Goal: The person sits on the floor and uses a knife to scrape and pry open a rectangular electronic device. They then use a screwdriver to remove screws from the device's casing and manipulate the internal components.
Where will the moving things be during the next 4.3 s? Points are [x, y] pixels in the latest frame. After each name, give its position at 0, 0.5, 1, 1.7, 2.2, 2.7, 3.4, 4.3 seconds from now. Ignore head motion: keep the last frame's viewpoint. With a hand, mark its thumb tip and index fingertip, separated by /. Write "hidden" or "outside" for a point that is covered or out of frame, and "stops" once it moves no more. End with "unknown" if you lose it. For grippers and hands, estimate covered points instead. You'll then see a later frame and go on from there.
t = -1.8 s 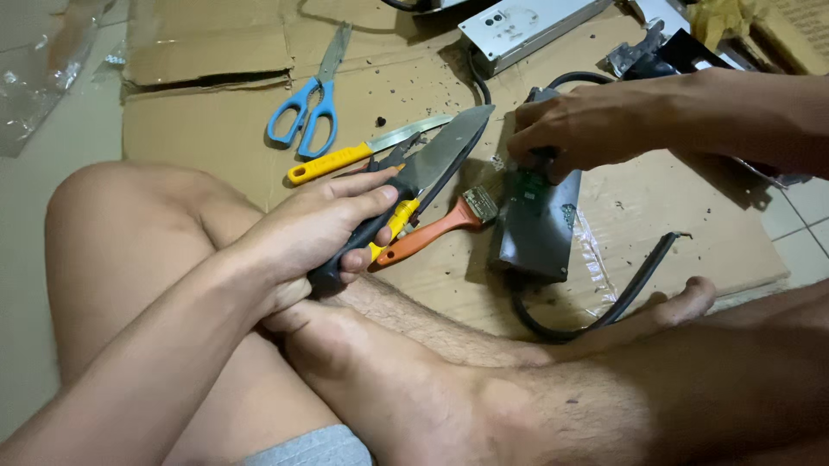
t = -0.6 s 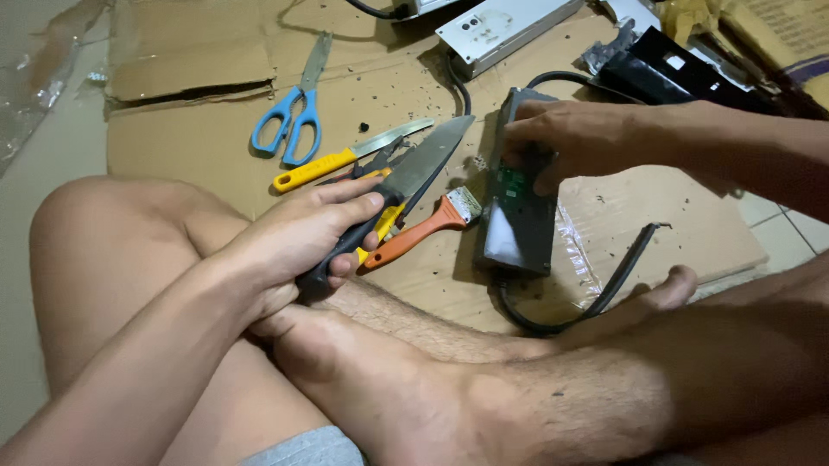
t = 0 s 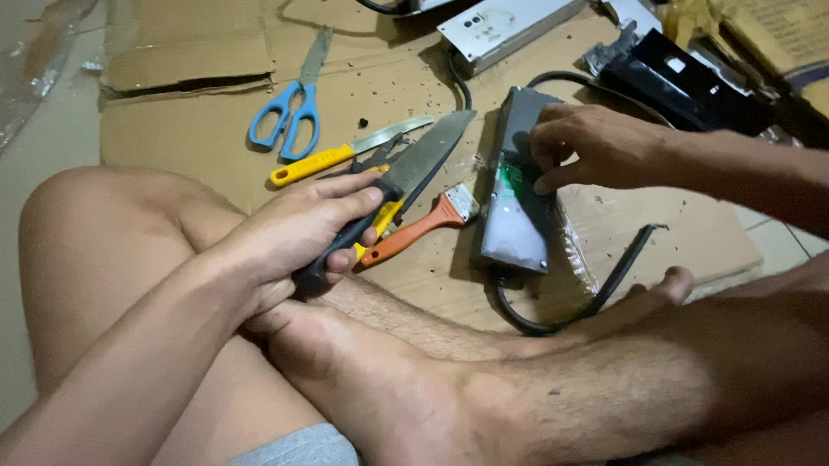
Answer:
large kitchen knife with black handle: [390, 189] [389, 190] [392, 190] [399, 198] [398, 197] [401, 200] [402, 197] [404, 220]
dark gray rectangular power supply with cables: [523, 183] [523, 183] [523, 183] [523, 183] [523, 183] [523, 183] [535, 159] [527, 181]
left hand: [379, 188]/[377, 171] [380, 190]/[377, 170] [380, 189]/[395, 169] [383, 204]/[396, 175] [384, 204]/[392, 174] [387, 206]/[395, 175] [387, 202]/[399, 168] [391, 227]/[403, 195]
right hand: [542, 192]/[538, 166] [529, 172]/[528, 159] [592, 152]/[588, 150] [544, 201]/[533, 183] [561, 171]/[558, 135] [533, 183]/[577, 131] [542, 208]/[584, 104] [486, 197]/[558, 168]

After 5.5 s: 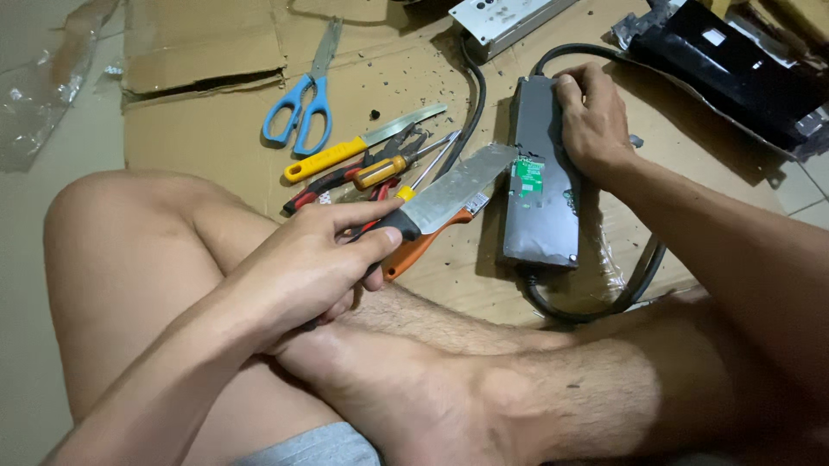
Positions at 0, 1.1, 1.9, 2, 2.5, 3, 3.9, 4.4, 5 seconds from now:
large kitchen knife with black handle: [407, 223] [409, 223] [416, 221] [414, 221] [404, 222] [405, 223] [451, 181] [410, 212] [398, 230]
left hand: [394, 230]/[407, 195] [399, 228]/[406, 202] [408, 227]/[415, 201] [403, 228]/[416, 202] [394, 225]/[404, 197] [396, 230]/[405, 197] [448, 183]/[454, 167] [400, 232]/[415, 200] [387, 250]/[403, 212]
right hand: [566, 77]/[556, 81] [572, 74]/[558, 80] [578, 76]/[560, 82] [577, 75]/[559, 82] [574, 78]/[560, 78] [579, 78]/[559, 81] [584, 79]/[568, 102] [578, 78]/[598, 83] [530, 112]/[609, 84]

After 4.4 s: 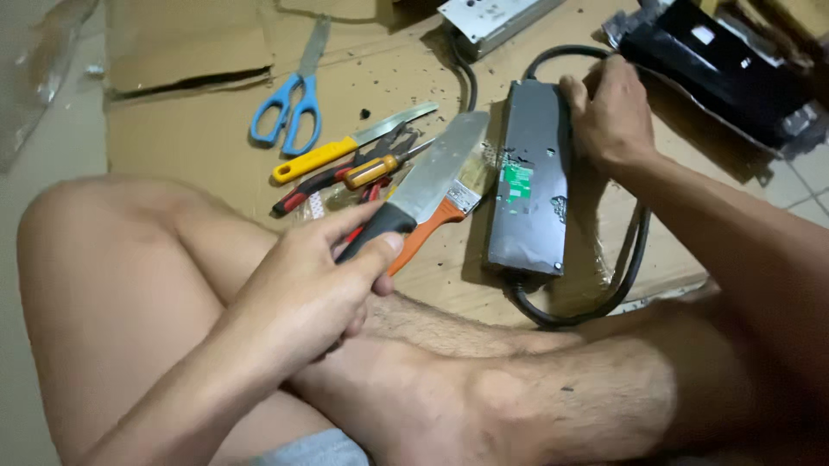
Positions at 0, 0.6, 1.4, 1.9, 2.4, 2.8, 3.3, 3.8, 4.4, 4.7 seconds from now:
large kitchen knife with black handle: [399, 214] [386, 232] [460, 239] [392, 193] [396, 183] [389, 220] [371, 215] [363, 204] [346, 197] [369, 200]
dark gray rectangular power supply with cables: [531, 177] [541, 173] [547, 158] [529, 154] [525, 153] [523, 153] [522, 151] [539, 146] [554, 135] [552, 139]
left hand: [388, 235]/[405, 201] [375, 253]/[391, 214] [445, 263]/[458, 212] [368, 205]/[401, 176] [375, 194]/[404, 169] [371, 229]/[392, 195] [351, 233]/[367, 196] [344, 223]/[362, 177] [326, 215]/[347, 167] [351, 221]/[366, 172]
right hand: [569, 77]/[588, 82] [521, 111]/[599, 83] [600, 85]/[599, 92] [574, 77]/[584, 62] [576, 82]/[584, 66] [575, 82]/[584, 68] [516, 143]/[550, 134] [520, 184]/[570, 111] [599, 154]/[570, 152] [591, 160]/[575, 162]

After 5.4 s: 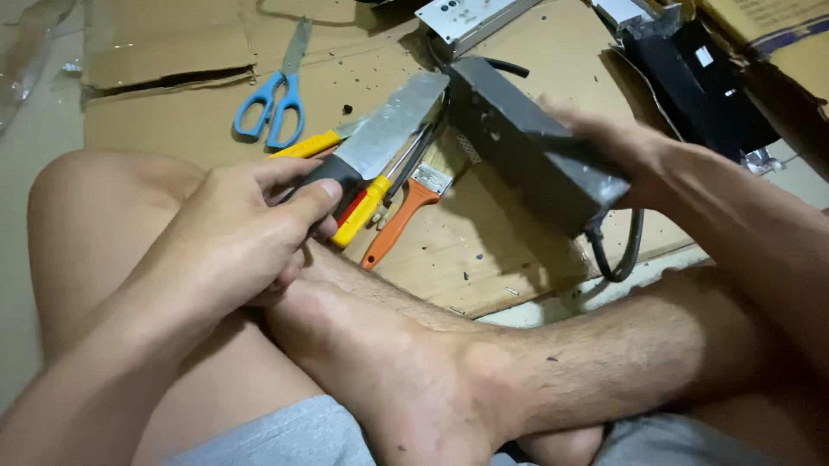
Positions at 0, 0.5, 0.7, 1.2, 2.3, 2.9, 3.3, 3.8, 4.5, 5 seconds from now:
large kitchen knife with black handle: [345, 170] [344, 163] [344, 163] [350, 154] [398, 61] [319, 81] [336, 93] stops
dark gray rectangular power supply with cables: [534, 144] [532, 163] [531, 167] [558, 145] [552, 142] [550, 144] [549, 149] [555, 144] stops
small knife with yellow handle: [338, 135] [338, 135] [338, 135] [338, 135] [338, 135] [338, 135] [338, 135] [322, 127] [431, 103] [420, 85]
left hand: [325, 188]/[335, 155] [332, 181]/[347, 169] [329, 182]/[347, 177] [332, 176]/[342, 150] [358, 63]/[392, 72] [303, 92]/[302, 76] [304, 101]/[306, 89] [303, 142]/[305, 136] [465, 101]/[422, 126] [476, 130]/[449, 109]
right hand: [548, 100]/[541, 166] [536, 159]/[542, 177] [539, 164]/[573, 176] [582, 154]/[572, 151] [553, 143]/[538, 116] [555, 148]/[541, 129] [553, 152]/[545, 132] [568, 157]/[572, 117] [539, 161]/[577, 129] [537, 166]/[575, 128]

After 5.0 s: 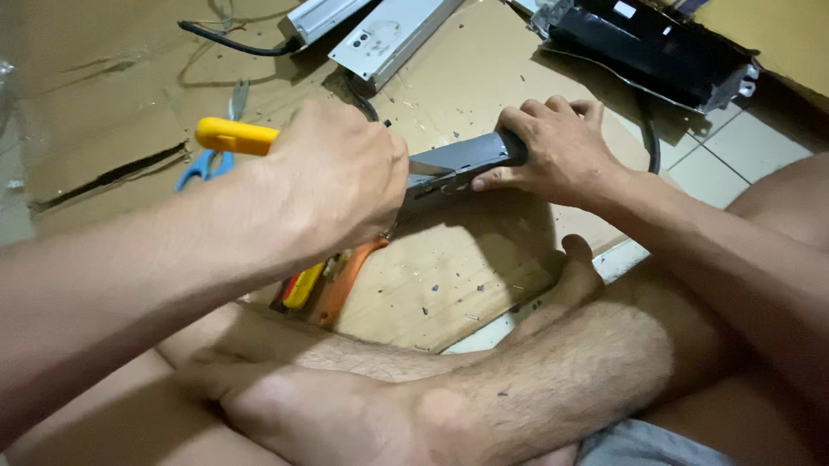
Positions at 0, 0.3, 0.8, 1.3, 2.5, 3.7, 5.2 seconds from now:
dark gray rectangular power supply with cables: [486, 158] [489, 157] [487, 159] [474, 160] [464, 162] [477, 164] [467, 170]
small knife with yellow handle: [324, 148] [335, 174] [341, 166] [313, 215] [287, 169] [322, 149] [343, 204]
left hand: [384, 184]/[357, 165] [383, 178]/[368, 203] [395, 177]/[378, 200] [369, 225]/[363, 241] [354, 159]/[348, 169] [381, 145]/[364, 173] [416, 201]/[392, 218]
right hand: [471, 187]/[504, 138] [471, 189]/[505, 139] [476, 189]/[506, 145] [476, 186]/[498, 136] [458, 178]/[491, 133] [454, 197]/[495, 143] [470, 198]/[472, 146]

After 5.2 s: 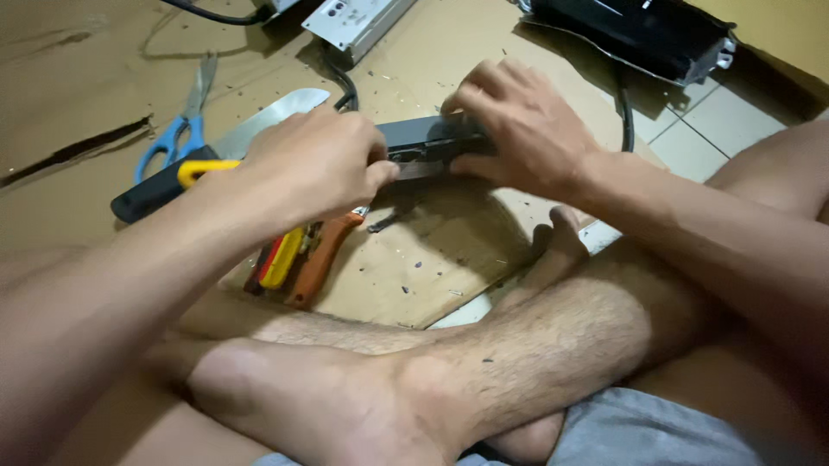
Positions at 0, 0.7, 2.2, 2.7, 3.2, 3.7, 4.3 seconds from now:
dark gray rectangular power supply with cables: [448, 140] [444, 145] [451, 136] [453, 142] [457, 140] [468, 142] [480, 139]
small knife with yellow handle: [317, 172] [357, 247] [357, 247] [357, 247] [364, 241] [394, 129] [399, 89]
left hand: [395, 170]/[371, 189] [404, 164]/[365, 140] [391, 155]/[384, 140] [389, 162]/[389, 139] [390, 254]/[370, 220] [407, 180]/[417, 202] [444, 98]/[433, 110]
right hand: [452, 170]/[452, 114] [456, 146]/[471, 135] [506, 132]/[499, 90] [502, 123]/[514, 111] [523, 153]/[544, 107] [524, 158]/[532, 115] [528, 150]/[535, 119]

